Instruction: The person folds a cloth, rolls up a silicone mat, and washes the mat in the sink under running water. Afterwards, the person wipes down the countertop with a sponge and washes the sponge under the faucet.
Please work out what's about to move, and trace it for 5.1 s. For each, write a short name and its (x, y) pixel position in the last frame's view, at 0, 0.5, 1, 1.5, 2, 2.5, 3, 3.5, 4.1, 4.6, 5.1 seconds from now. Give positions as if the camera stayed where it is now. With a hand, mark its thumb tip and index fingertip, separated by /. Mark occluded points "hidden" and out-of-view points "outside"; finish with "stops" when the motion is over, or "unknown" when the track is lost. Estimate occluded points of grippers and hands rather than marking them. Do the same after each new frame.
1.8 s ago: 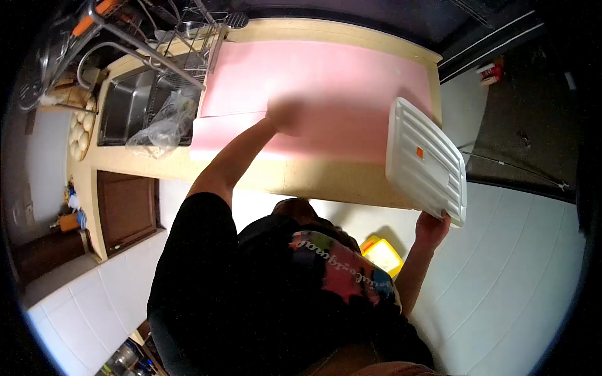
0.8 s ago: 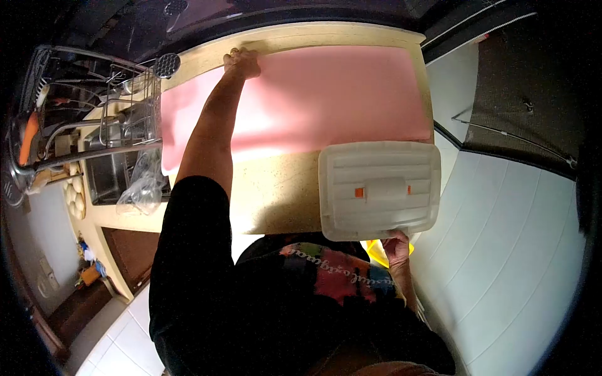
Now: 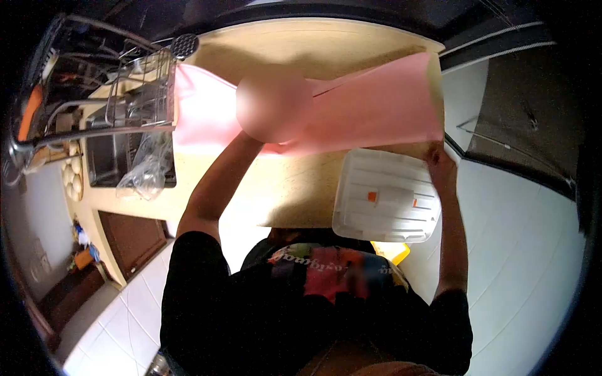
pink silicone mat: (315, 113) (303, 119) (334, 121) (337, 119) (349, 114) (348, 121) (438, 187) (446, 288) (414, 277) (410, 281) (415, 296)
left hand: (286, 100)/(292, 93) (231, 116)/(230, 122) (214, 136)/(211, 116) (227, 141)/(229, 128) (230, 136)/(220, 120) (216, 122)/(213, 122) (255, 103)/(251, 86) (460, 273)/(484, 271) (429, 306)/(436, 298) (426, 314)/(427, 306) (426, 321)/(427, 314)
right hand: (422, 156)/(428, 147) (421, 90)/(419, 80) (441, 103)/(442, 96) (430, 123)/(429, 111) (416, 146)/(416, 120) (438, 114)/(435, 104) (504, 225)/(506, 217) (438, 300)/(442, 295) (402, 274)/(405, 270) (400, 271)/(404, 270) (406, 282)/(414, 279)

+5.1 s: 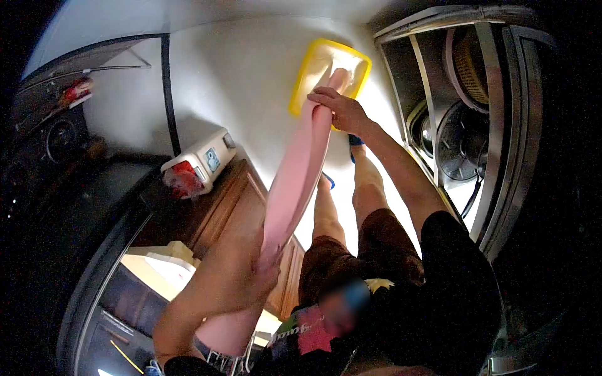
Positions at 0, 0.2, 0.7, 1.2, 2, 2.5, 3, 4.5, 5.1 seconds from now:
pink silicone mat: (293, 183) (287, 202) (280, 183) (259, 285) (239, 258) (238, 243) (317, 343) outside outside
left hand: (276, 266)/(275, 227) (277, 253)/(271, 225) (268, 235)/(262, 215) (276, 240)/(265, 213) (227, 298)/(185, 286) (219, 317)/(204, 285) (261, 373)/(250, 336) outside outside
right hand: (330, 112)/(317, 99) (333, 116)/(321, 107) (335, 113)/(327, 94) (284, 202)/(267, 187) (289, 193)/(280, 182) (297, 178)/(294, 143) (307, 263)/(288, 235) unknown

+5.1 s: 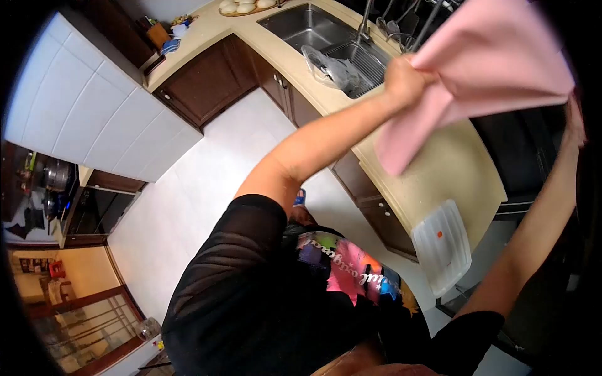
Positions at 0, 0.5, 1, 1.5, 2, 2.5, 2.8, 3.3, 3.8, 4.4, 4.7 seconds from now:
pink silicone mat: (484, 66) outside outside (296, 27) (308, 33) (344, 22) hidden hidden hidden hidden hidden
white lid with orange handle: (441, 246) (441, 246) (441, 246) (441, 246) (441, 246) (472, 251) (482, 250) (425, 334) (376, 338) (355, 330) (359, 331)
left hand: (435, 78)/(429, 68) outside outside (299, 5)/(299, 2) (309, 24)/(311, 20) (377, 46)/(383, 36) (465, 169)/(494, 169) (446, 328)/(451, 335) (402, 344)/(406, 339) (368, 320)/(375, 312) (370, 318)/(375, 310)

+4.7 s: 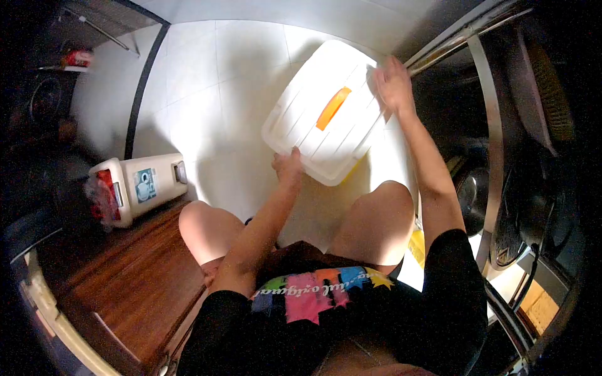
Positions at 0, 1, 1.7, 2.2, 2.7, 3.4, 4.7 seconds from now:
white lid with orange handle: (329, 111) (339, 128) (343, 128) (341, 122) (416, 125) (463, 104) hidden
yellow flour container: (356, 169) (348, 174) (347, 174) hidden hidden (407, 109) (419, 109)
left hand: (297, 150)/(280, 153) (282, 139)/(286, 143) (285, 142)/(277, 148) (274, 142)/(270, 140) (338, 129)/(333, 125) (420, 110)/(417, 107) (225, 332)/(239, 310)
right hand: (378, 74)/(391, 61) (394, 111)/(397, 106) (394, 110)/(398, 105) (388, 133)/(389, 132) (454, 142)/(456, 139) (440, 121)/(461, 106) (399, 175)/(400, 164)

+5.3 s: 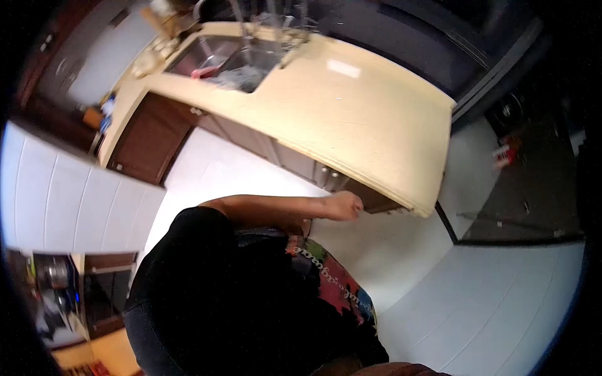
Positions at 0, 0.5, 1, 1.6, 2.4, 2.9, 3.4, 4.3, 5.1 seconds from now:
pink silicone mat: (203, 72) (203, 72) (203, 72) (199, 62) (196, 48) (198, 58) (201, 49) (200, 53) (199, 54)
metal faucet handle: hidden (263, 33) (263, 33) (263, 33) (263, 33) (259, 23) (252, 22) (232, 10) (232, 10)
left hand: (354, 217)/(359, 208) (206, 162)/(212, 157) (153, 115)/(158, 114) (175, 57)/(176, 56) (184, 24)/(188, 25) (188, 37)/(188, 42) (198, 21)/(201, 24) (204, 33)/(208, 35) (203, 18)/(208, 25)
right hand: (352, 284)/(352, 285) (301, 231)/(304, 233) (253, 158)/(259, 161) (196, 60)/(203, 53) (198, 24)/(199, 22) (238, 12)/(245, 12) (238, 13)/(243, 12) (205, 15)/(200, 22) (204, 29)/(208, 31)

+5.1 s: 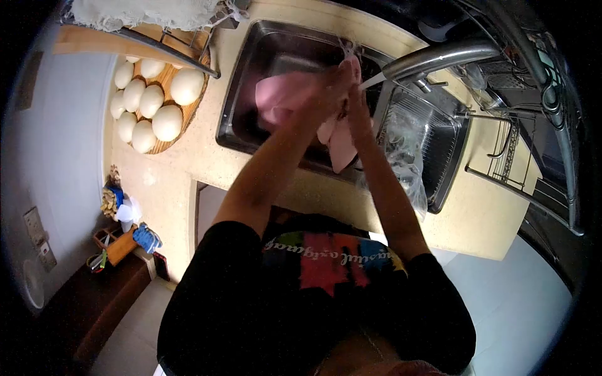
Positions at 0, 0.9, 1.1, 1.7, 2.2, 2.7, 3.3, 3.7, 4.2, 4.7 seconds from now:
pink silicone mat: (315, 105) (353, 117) (346, 110) (324, 102) (335, 100) (323, 98) (326, 99) (323, 98) (328, 105) (337, 112)
left hand: (354, 66)/(355, 77) (315, 100)/(314, 97) (331, 88)/(328, 81) (367, 109)/(357, 98) (301, 88)/(302, 77) (342, 111)/(350, 98) (351, 99)/(358, 85) (343, 116)/(340, 114) (340, 119)/(346, 113) (356, 117)/(362, 108)
right hand: (346, 84)/(345, 77) (428, 101)/(418, 96) (421, 90)/(402, 83) (379, 74)/(363, 71) (397, 121)/(381, 112) (354, 87)/(342, 83) (349, 111)/(359, 94) (368, 109)/(372, 101) (329, 121)/(328, 111) (367, 124)/(345, 106)

